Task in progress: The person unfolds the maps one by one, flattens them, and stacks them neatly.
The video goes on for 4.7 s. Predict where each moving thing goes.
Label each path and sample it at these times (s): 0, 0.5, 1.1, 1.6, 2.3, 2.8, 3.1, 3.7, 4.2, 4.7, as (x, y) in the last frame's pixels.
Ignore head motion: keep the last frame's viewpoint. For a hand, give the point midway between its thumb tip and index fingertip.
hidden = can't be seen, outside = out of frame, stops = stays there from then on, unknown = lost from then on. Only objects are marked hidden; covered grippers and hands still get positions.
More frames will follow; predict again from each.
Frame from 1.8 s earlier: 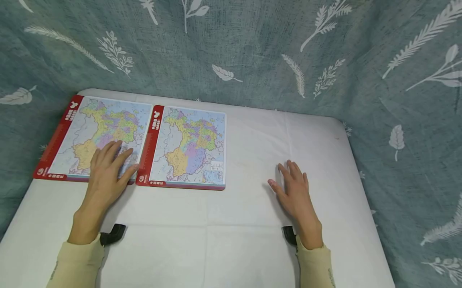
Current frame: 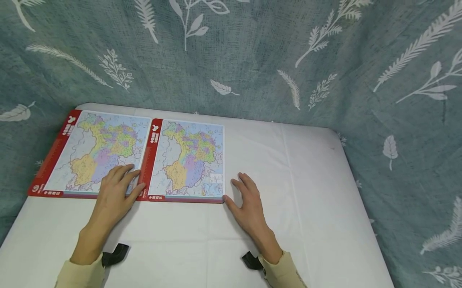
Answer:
red-edged folding map: (183, 161) (184, 161) (185, 160) (186, 159) (188, 157) (190, 157) (193, 157) (197, 156) (201, 156) (204, 156)
right hand: (234, 188) (228, 190) (229, 197) (231, 195) (237, 193) (240, 194) (242, 194) (250, 194) (257, 193) (262, 193)

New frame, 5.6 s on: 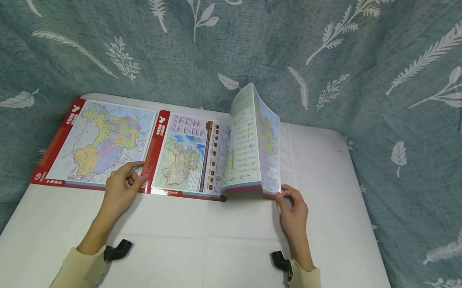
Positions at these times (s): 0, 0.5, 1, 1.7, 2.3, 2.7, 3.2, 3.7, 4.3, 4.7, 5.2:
red-edged folding map: (217, 154) (220, 153) (222, 153) (224, 153) (225, 152) (227, 153) (230, 153) (232, 154) (234, 154) (236, 155) (238, 155)
right hand: (282, 192) (286, 192) (289, 191) (295, 191) (299, 192) (304, 192) (311, 192) (319, 192) (327, 192) (332, 194) (338, 195)

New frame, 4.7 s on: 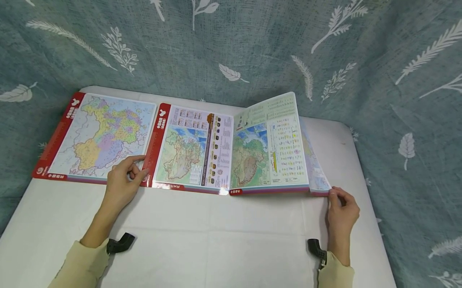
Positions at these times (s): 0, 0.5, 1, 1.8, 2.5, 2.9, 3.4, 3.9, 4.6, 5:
red-edged folding map: (238, 149) (241, 149) (244, 150) (247, 151) (253, 154) stops
right hand: (336, 188) (342, 189) (350, 193) (354, 194) (362, 198) (365, 200) (365, 200) (366, 198) (323, 181) (310, 178)

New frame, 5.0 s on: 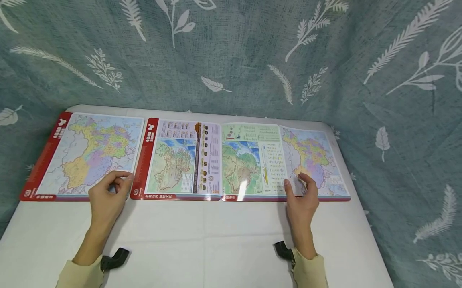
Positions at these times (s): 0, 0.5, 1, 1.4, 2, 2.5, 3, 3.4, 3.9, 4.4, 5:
left hand: (141, 175) (137, 175) (130, 174) (124, 173) (113, 176) (108, 176) (100, 175) (99, 175) (96, 177) (63, 176) (46, 183)
right hand: (297, 177) (277, 176) (259, 174) (246, 173) (218, 175) (199, 176) (181, 179) (164, 183) (151, 185) (145, 186) (140, 189)

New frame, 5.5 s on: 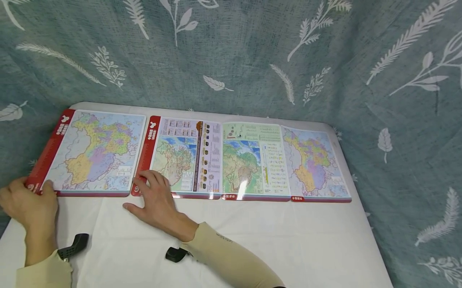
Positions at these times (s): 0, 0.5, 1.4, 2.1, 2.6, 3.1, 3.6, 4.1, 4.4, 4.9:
red-edged folding map: (87, 152) (90, 153) (99, 155) (111, 156) (119, 157) (125, 157) (133, 157) (144, 155) (153, 155) (164, 154)
left hand: (46, 179) (43, 180) (56, 179) (68, 178) (78, 177) (87, 177) (95, 176) (108, 176) (118, 176) (132, 177)
right hand: (138, 191) (138, 189) (149, 186) (162, 185) (169, 187) (175, 187) (181, 186) (191, 184) (199, 183) (210, 181)

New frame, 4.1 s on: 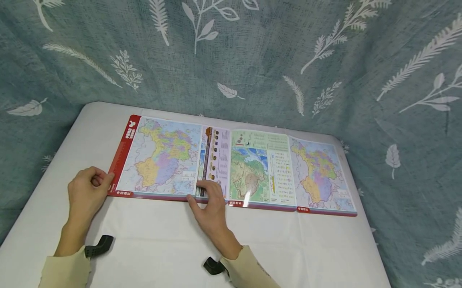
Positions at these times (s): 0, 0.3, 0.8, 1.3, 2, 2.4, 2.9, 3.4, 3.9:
red-edged folding map: (156, 157) (165, 157) (175, 156) (181, 158) (187, 160) (188, 160) (189, 160) (191, 159) (198, 156)
left hand: (119, 176) (129, 176) (141, 178) (148, 181) (154, 181) stops
right hand: (200, 188) (207, 187) (218, 186) (225, 188) (230, 189) (230, 190) (230, 189) (235, 188) (245, 186)

